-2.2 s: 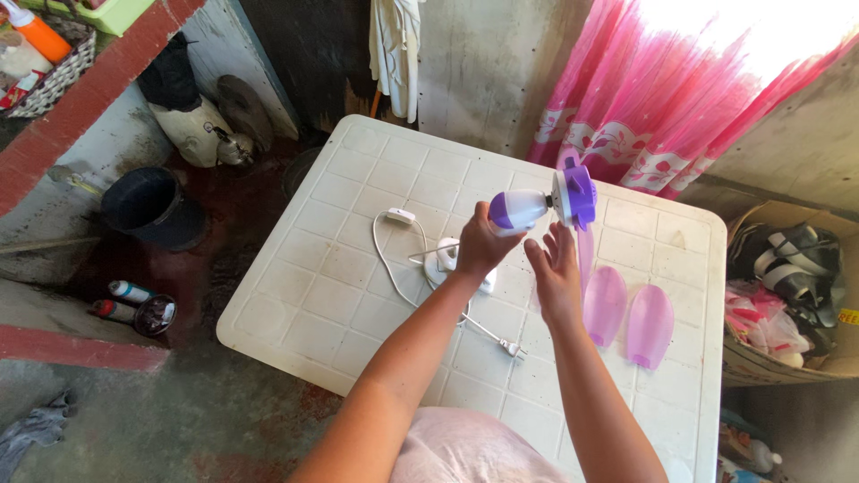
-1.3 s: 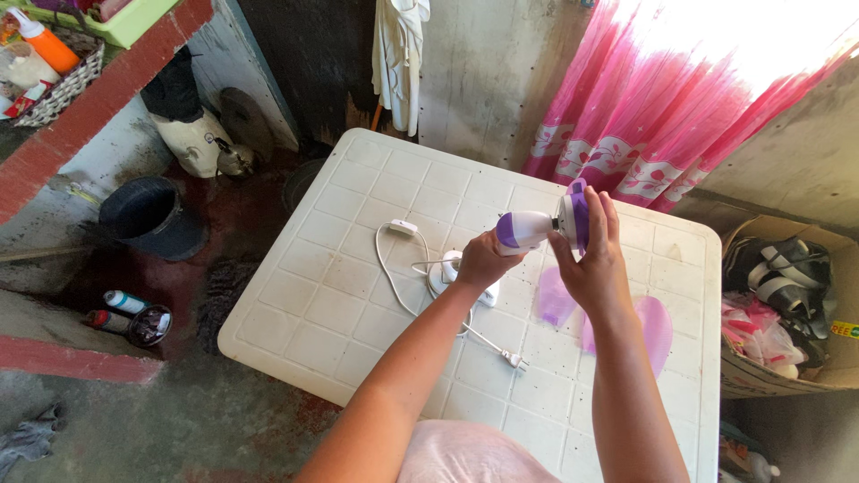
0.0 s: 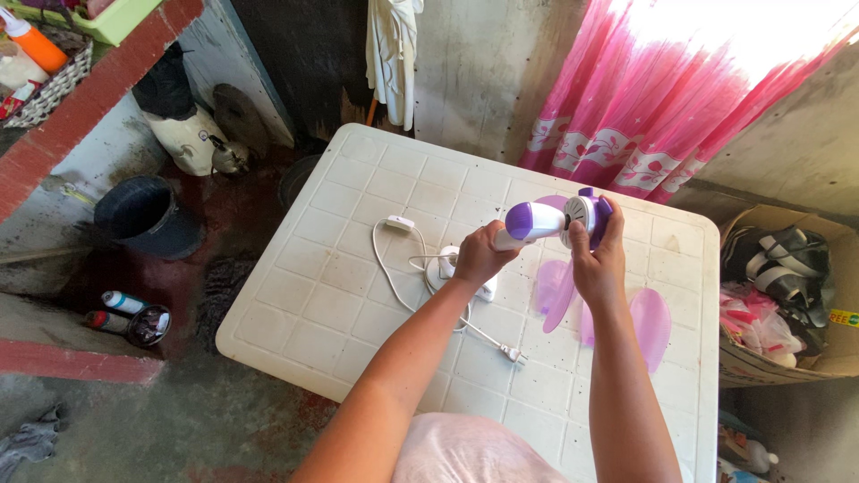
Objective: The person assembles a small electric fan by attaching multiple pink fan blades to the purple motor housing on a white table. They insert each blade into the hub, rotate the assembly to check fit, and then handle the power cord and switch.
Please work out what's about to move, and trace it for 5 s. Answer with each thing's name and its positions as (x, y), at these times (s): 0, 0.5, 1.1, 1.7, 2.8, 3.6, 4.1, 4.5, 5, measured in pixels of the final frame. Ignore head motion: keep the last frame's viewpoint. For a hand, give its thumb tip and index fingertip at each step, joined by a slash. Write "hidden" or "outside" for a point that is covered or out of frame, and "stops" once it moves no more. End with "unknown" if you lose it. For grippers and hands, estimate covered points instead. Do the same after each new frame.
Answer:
white and purple electric fan: (530, 224) (535, 225) (534, 224) (539, 224) (547, 224) (543, 223) stops
white power cord with switch and plug: (393, 282) (393, 282) (393, 282) (393, 282) (405, 283) (379, 286) (371, 276) (419, 192) (397, 244)
left hand: (520, 243)/(507, 236) (522, 244)/(508, 238) (519, 251)/(507, 236) (475, 243)/(472, 219) (447, 309)/(447, 308) (383, 231)/(376, 227) (394, 169)/(406, 160) (413, 70)/(429, 52) (385, 187)/(396, 177)
right hand: (576, 222)/(602, 197) (578, 226)/(603, 201) (524, 281)/(534, 263) (507, 232)/(518, 225) (513, 223)/(525, 223) (507, 226)/(522, 224) stops

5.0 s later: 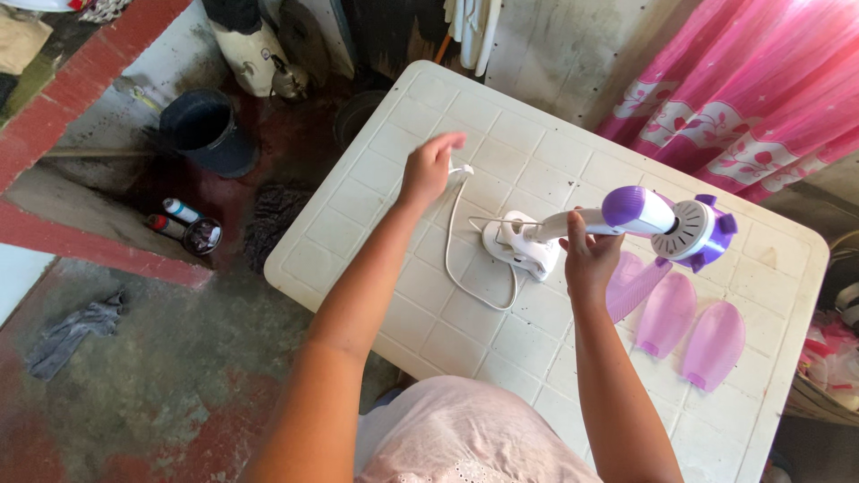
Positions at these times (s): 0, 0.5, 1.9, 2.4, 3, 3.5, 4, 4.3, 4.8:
white power cord with switch and plug: (454, 215) (445, 235) (448, 226) (450, 231) (449, 226) (448, 229) (469, 264) (471, 277) (458, 253)
left hand: (447, 147)/(460, 136) (438, 219)/(440, 210) (461, 188)/(454, 175) (461, 195)/(463, 182) (452, 189)/(454, 175) (463, 201)/(445, 199) (474, 276)/(469, 260) (465, 296)/(466, 283) (448, 257)/(452, 250)

